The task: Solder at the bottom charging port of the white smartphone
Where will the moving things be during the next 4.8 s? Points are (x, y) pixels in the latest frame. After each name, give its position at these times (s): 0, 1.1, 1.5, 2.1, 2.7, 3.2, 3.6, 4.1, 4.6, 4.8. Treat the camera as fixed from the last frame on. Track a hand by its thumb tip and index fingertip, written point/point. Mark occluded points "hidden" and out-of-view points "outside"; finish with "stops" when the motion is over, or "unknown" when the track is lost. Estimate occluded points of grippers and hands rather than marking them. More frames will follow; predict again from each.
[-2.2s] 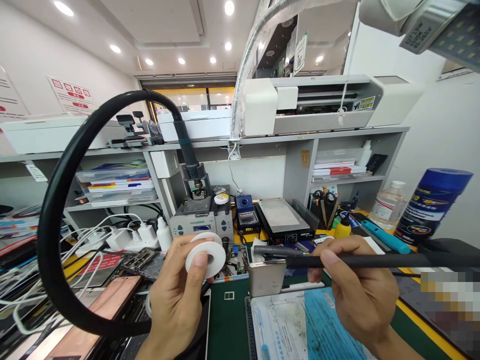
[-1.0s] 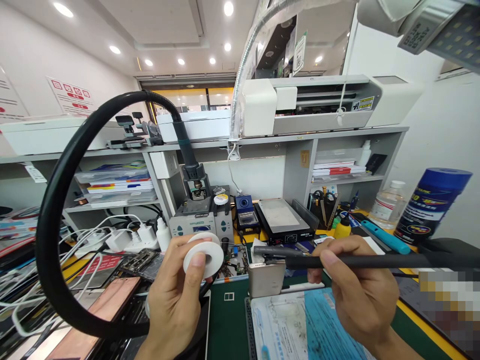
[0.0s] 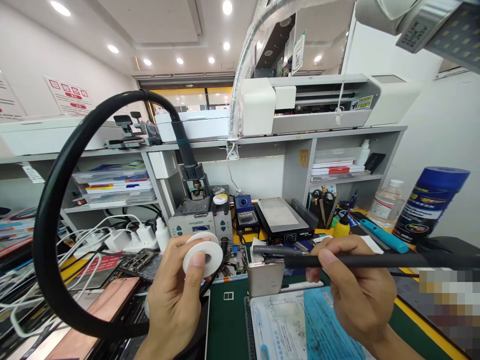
black soldering iron: (341, 261) (340, 260) (340, 261) (339, 260) (337, 252) stops
right hand: (323, 248)/(323, 262) (323, 248)/(323, 263) (323, 249)/(322, 263) (323, 248)/(323, 260) (325, 241)/(324, 250) stops

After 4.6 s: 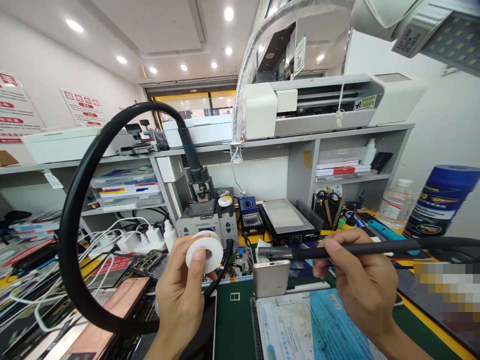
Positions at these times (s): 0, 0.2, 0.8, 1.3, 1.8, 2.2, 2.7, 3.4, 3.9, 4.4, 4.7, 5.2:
black soldering iron: (341, 251) (341, 251) (340, 251) (340, 251) (338, 244) (324, 241) (320, 241) stops
left hand: (202, 250)/(211, 240) (202, 250)/(211, 240) (204, 252)/(212, 240) (204, 252)/(212, 241) (202, 249)/(210, 240) (209, 249)/(214, 242) (207, 246)/(212, 240) stops
right hand: (329, 241)/(328, 250) (329, 241)/(329, 251) (328, 240)/(327, 251) (328, 240)/(327, 249) (328, 232)/(327, 244) (317, 229)/(322, 239) (313, 229)/(318, 240) stops

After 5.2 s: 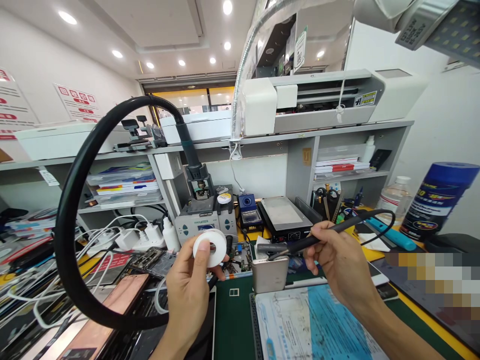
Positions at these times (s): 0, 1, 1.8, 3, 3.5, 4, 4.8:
left hand: (206, 242)/(213, 236) (211, 244)/(216, 239) (207, 245)/(213, 236) (211, 245)/(217, 239) (211, 245)/(217, 241) (213, 245)/(220, 241) (214, 246)/(222, 243)

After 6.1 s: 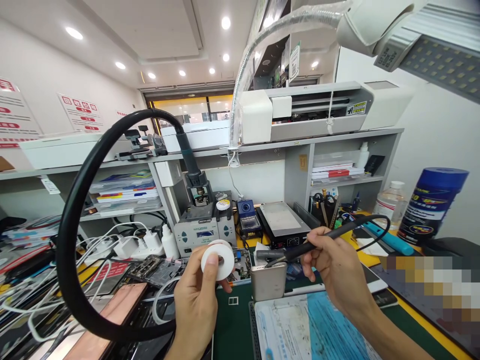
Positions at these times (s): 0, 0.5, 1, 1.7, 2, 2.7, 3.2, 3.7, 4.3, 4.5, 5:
left hand: (215, 255)/(222, 251) (216, 254)/(222, 251) (217, 254)/(223, 252) (217, 254)/(224, 251) (219, 254)/(226, 251) (218, 255)/(225, 251) (219, 256)/(226, 252) (221, 257)/(227, 252) (223, 258)/(230, 254) (225, 258)/(232, 253) (214, 252)/(219, 247)

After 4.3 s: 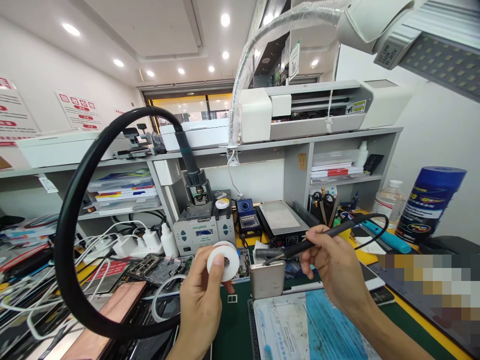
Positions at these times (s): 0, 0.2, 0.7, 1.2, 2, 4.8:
white solder wire spool: (223, 262) (225, 262) (214, 257) (201, 319) (235, 322) (243, 327)
black soldering iron: (313, 241) (313, 241) (317, 239) (320, 235) stops
left hand: (222, 256)/(229, 252) (224, 256)/(231, 252) (213, 251)/(218, 245) (202, 304)/(201, 285) (235, 326)/(225, 315) unknown
right hand: (306, 229)/(311, 241) (306, 229)/(313, 241) (311, 227)/(316, 237) stops

